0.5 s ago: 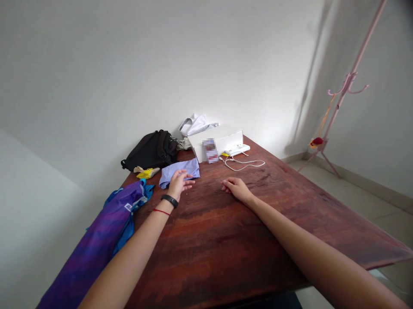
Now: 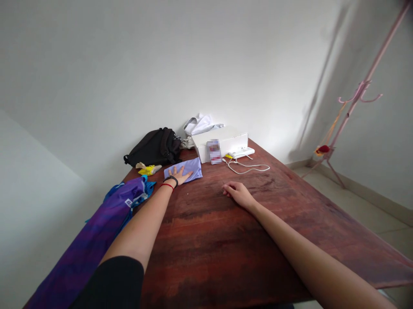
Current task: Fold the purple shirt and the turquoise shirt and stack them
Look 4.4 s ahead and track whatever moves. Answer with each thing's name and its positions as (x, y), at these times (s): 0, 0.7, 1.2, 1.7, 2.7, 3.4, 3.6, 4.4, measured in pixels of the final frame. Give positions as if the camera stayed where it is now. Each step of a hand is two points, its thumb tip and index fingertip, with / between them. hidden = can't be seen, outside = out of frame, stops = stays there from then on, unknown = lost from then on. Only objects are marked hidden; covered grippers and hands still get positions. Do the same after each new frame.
purple shirt: (87, 243) (87, 243) (87, 243) (87, 243) (87, 243) (87, 243) (87, 243) (77, 267)
left hand: (182, 164)/(181, 163) (170, 165)/(178, 165) (176, 171)/(178, 169) (200, 213)/(205, 213) (200, 212)/(205, 208) (202, 213)/(208, 214) unknown
right hand: (224, 186)/(222, 191) (220, 193)/(220, 197) (220, 194)/(219, 198) (216, 198)/(216, 200) (211, 201)/(207, 203) (213, 202)/(205, 203) stops

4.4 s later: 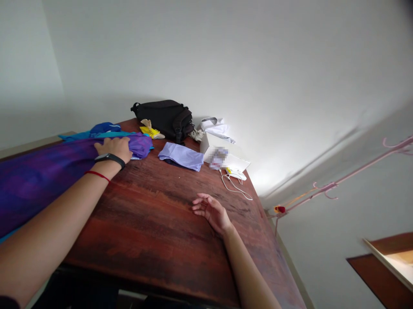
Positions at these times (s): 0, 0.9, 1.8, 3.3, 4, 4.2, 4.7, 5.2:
purple shirt: (48, 176) (95, 192) (109, 201) (136, 198) (184, 208) (201, 203) (201, 190) (191, 174)
left hand: (138, 143)/(132, 149) (185, 177)/(186, 176) (193, 200)/(188, 205) (186, 187)/(180, 192) (189, 209)/(196, 185) (185, 203)/(188, 194) (184, 175)/(181, 178) (151, 142)/(151, 147)
right hand: (208, 199)/(199, 196) (204, 200)/(198, 198) (207, 198)/(204, 199) (233, 187)/(229, 191) (257, 191)/(249, 195) (246, 190)/(243, 190) unknown

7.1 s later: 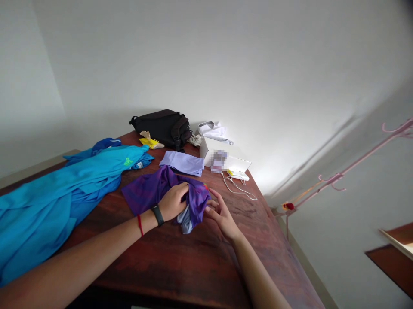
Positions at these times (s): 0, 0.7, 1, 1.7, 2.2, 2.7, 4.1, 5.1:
purple shirt: (165, 187) (165, 187) (164, 187) (170, 187) (177, 189) (178, 185) (174, 197) (172, 201)
right hand: (208, 208)/(209, 190) (207, 208)/(211, 188) (206, 206)/(211, 189) (223, 198)/(218, 197) (231, 195)/(226, 198) (236, 194)/(230, 195) (220, 204)/(221, 196) (202, 209)/(205, 202)

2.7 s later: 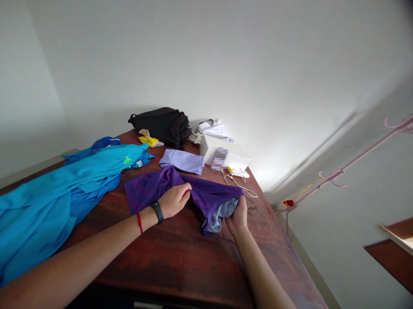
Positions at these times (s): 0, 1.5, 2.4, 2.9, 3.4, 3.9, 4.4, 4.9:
purple shirt: (177, 183) (173, 195) (172, 199) (169, 196) (168, 196) (169, 196) (170, 196) (174, 195)
left hand: (190, 192)/(192, 194) (185, 174)/(185, 179) (191, 181)/(195, 186) (205, 210)/(206, 214) (207, 218)/(206, 221) (208, 222)/(208, 222) (208, 226)/(207, 226) (205, 217)/(204, 219)
right hand: (236, 191)/(230, 193) (220, 201)/(221, 193) (202, 207)/(205, 199) (213, 200)/(216, 201) (212, 201)/(217, 189) (212, 199)/(217, 186) (215, 197)/(213, 187) (224, 196)/(223, 183)

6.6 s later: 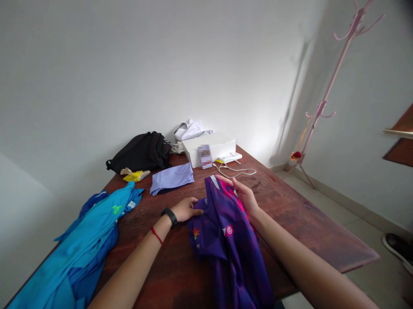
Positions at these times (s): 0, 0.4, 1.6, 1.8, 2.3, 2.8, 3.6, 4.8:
purple shirt: (234, 249) (219, 244) (210, 258) (211, 256) (212, 255) (209, 252) (206, 253) hidden
left hand: (208, 214)/(203, 208) (173, 189)/(173, 186) unknown
right hand: (231, 178)/(217, 177) (234, 176)/(232, 166) (231, 179)/(230, 170) (231, 180)/(230, 172) (234, 179)/(232, 171) (234, 177)/(233, 172) (231, 177)/(233, 175) (327, 192)/(309, 172)

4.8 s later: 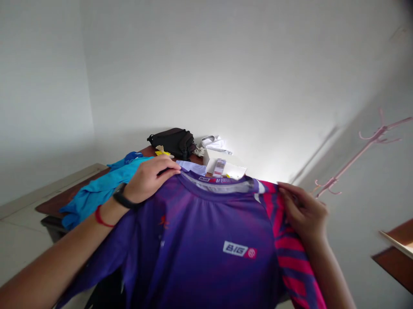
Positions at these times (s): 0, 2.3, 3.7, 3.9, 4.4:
purple shirt: (203, 257) (196, 238) stops
right hand: (283, 197)/(281, 189) (207, 204)/(206, 197) (217, 199)/(209, 197) (218, 197)/(211, 198) (218, 195)/(212, 201)

